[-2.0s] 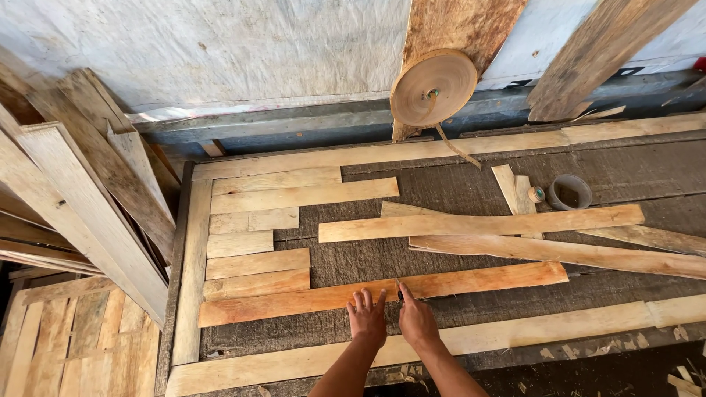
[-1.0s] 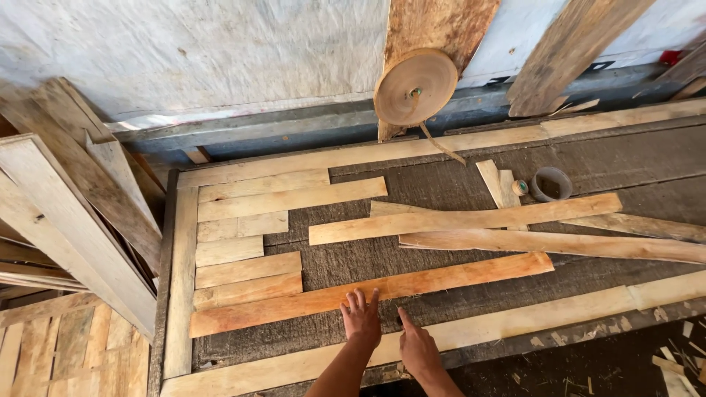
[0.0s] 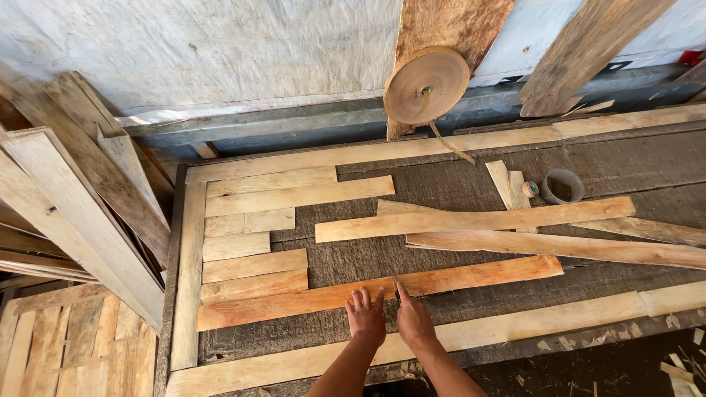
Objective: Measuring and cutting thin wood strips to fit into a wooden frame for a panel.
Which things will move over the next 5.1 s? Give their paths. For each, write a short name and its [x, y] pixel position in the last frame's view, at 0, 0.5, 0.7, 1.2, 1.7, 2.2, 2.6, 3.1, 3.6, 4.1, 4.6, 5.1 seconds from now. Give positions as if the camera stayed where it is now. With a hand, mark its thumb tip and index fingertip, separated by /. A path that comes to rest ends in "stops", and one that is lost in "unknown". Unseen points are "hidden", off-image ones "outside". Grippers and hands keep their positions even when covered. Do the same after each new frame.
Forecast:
red utility knife: [396, 290] [400, 310] [404, 321] [420, 295] [403, 278] [420, 264] [413, 257] [437, 266] [404, 277] [404, 281] [408, 281] [397, 287]
long orange wood strip: [340, 297] [340, 297] [340, 297] [340, 297] [340, 297] [340, 297] [294, 304] [295, 305] [294, 304] [305, 299] [305, 306] [298, 307]
left hand: [377, 324]/[380, 286] [377, 326]/[379, 287] [377, 322]/[380, 285] [376, 319]/[380, 284] [368, 318]/[379, 285] [365, 314]/[380, 285] [367, 314]/[380, 286] [373, 308]/[376, 287] [358, 310]/[348, 310] [321, 303]/[316, 282] [331, 315]/[344, 294] [371, 312]/[375, 287]
right hand: [402, 308]/[403, 280] [403, 335]/[407, 304] [405, 341]/[413, 312] [417, 308]/[430, 310] [407, 293]/[414, 276] [424, 278]/[431, 269] [419, 273]/[425, 266] [436, 276]/[446, 271] [403, 283]/[413, 285] [398, 293]/[403, 296] [396, 288]/[411, 289] [401, 303]/[407, 280]

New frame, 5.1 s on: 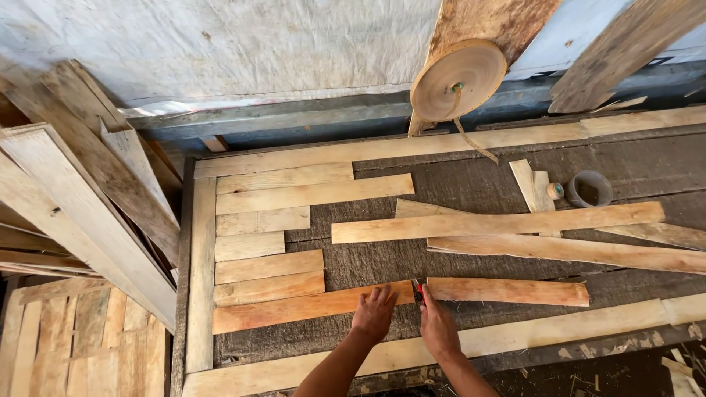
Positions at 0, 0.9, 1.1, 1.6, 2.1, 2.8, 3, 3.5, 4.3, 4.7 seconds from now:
red utility knife: [418, 291] [418, 294] [418, 294] [422, 298] [433, 284] [431, 274] [436, 276] [414, 284] [351, 295] [342, 293]
long orange wood strip: [313, 307] [314, 306] [314, 304] [313, 304] [313, 304] [315, 305] [317, 306] [352, 249] [334, 295] [331, 301]
left hand: [390, 315]/[395, 289] [390, 314]/[396, 290] [390, 315]/[396, 290] [389, 311]/[396, 290] [366, 306]/[376, 280] [373, 313]/[375, 284] [381, 307]/[375, 280] [353, 243]/[353, 242] [264, 286]/[273, 293] [275, 322]/[264, 327]
right hand: [423, 308]/[428, 283] [423, 315]/[428, 286] [423, 315]/[426, 286] [428, 316]/[431, 291] [426, 296]/[433, 297] [419, 283]/[419, 288] [423, 283]/[422, 286] [395, 293]/[398, 303] [348, 316]/[355, 302] [350, 312]/[347, 290]

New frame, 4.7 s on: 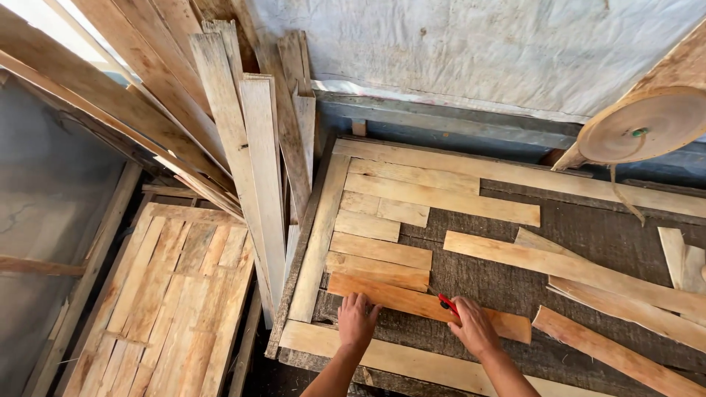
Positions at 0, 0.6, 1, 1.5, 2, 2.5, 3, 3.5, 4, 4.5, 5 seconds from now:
red utility knife: [447, 303] [436, 301] [434, 302] [436, 303] [436, 304] [439, 313] [440, 309] [442, 304] [442, 305] [456, 311] [525, 343]
left hand: [379, 306]/[368, 306] [366, 310]/[367, 292] [366, 310]/[365, 292] [366, 309]/[367, 289] [366, 309]/[366, 289] [382, 318]/[378, 295] [383, 319]/[379, 290] [383, 320]/[380, 291] [382, 320]/[379, 291] [399, 319]/[389, 311] [458, 341]/[452, 324]
right hand: [450, 325]/[453, 302] [442, 324]/[444, 299] [439, 325]/[443, 303] [440, 324]/[445, 296] [438, 325]/[445, 299] [441, 326]/[450, 311] [444, 325]/[451, 305] [448, 322]/[455, 297] [448, 322]/[455, 298] [454, 324]/[468, 308] [523, 357]/[538, 344]

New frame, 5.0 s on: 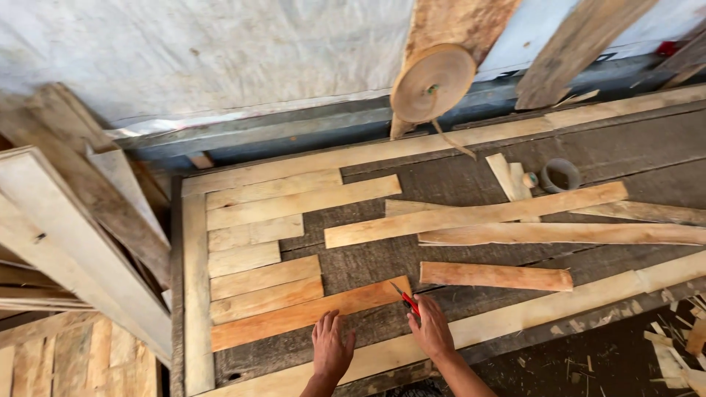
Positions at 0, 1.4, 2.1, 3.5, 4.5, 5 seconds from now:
red utility knife: [408, 301] [483, 270] [512, 227] [504, 188] [496, 177] [495, 192]
orange wood offcut: [496, 277] [499, 270] [519, 241] [509, 248] stops
short pale wood strip with a knot: [503, 178] [503, 178] [503, 178] [474, 187] [422, 192] [430, 210]
short pale wood strip: [520, 183] [520, 183] [520, 183] [488, 193] [490, 201] [483, 205]
left hand: [352, 331]/[342, 318] [434, 272]/[431, 278] [447, 236]/[437, 225] [477, 208]/[461, 199] [403, 200]/[402, 199] [404, 214]/[405, 213]
right hand: [410, 314]/[418, 296] [497, 277]/[497, 269] [514, 241]/[512, 222] [498, 204]/[508, 185] [482, 185]/[485, 181] [473, 204]/[481, 203]

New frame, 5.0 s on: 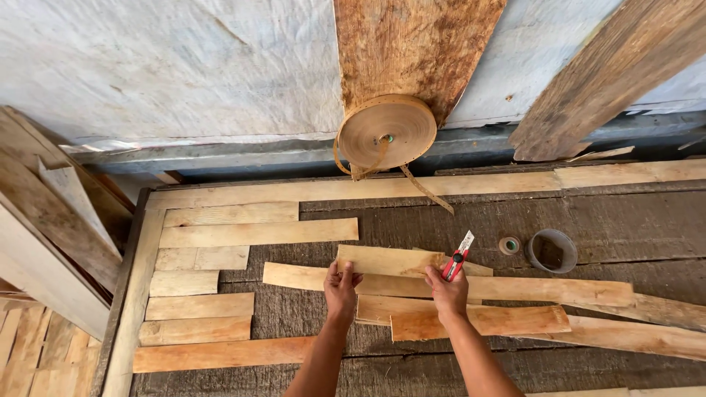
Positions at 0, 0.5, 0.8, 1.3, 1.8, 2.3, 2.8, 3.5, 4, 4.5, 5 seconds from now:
red utility knife: [458, 259] [437, 297] [403, 318] [325, 349] [257, 371] [249, 367] stops
short pale wood strip with a knot: [390, 261] [368, 304] [337, 333] [253, 370] [181, 393] [174, 389] [169, 389] [171, 390] [171, 389] stops
left hand: [348, 264]/[353, 263] [318, 304]/[324, 294] [289, 332]/[288, 324] [213, 369]/[209, 369] [140, 394]/[143, 389] outside/[137, 387] outside/[131, 388] [129, 396]/[136, 388] outside/[149, 389] outside/[154, 392] outside/[157, 394]
right hand: [430, 267]/[440, 268] [416, 306]/[422, 298] [385, 332]/[390, 330] [306, 366]/[318, 360] [242, 388]/[253, 382] [240, 386]/[249, 384] [236, 387]/[244, 381] [237, 388]/[244, 380] [237, 387]/[244, 380] [235, 385]/[245, 374] [234, 384]/[241, 375]

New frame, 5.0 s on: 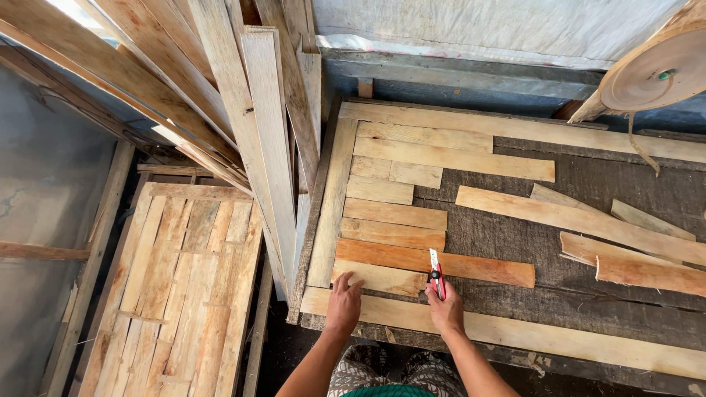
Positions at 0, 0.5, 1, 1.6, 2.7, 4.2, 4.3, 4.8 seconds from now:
left hand: [356, 293]/[360, 281] [358, 295]/[363, 280] [372, 288]/[367, 261] [377, 287]/[374, 257] [374, 287]/[374, 257] [377, 288]/[380, 262] stops
right hand: [429, 287]/[430, 281] [429, 287]/[431, 281] [428, 288]/[431, 283] [428, 287]/[431, 284] [425, 288]/[430, 283] [426, 288]/[429, 286] [429, 289]/[432, 288] [429, 299]/[435, 299]

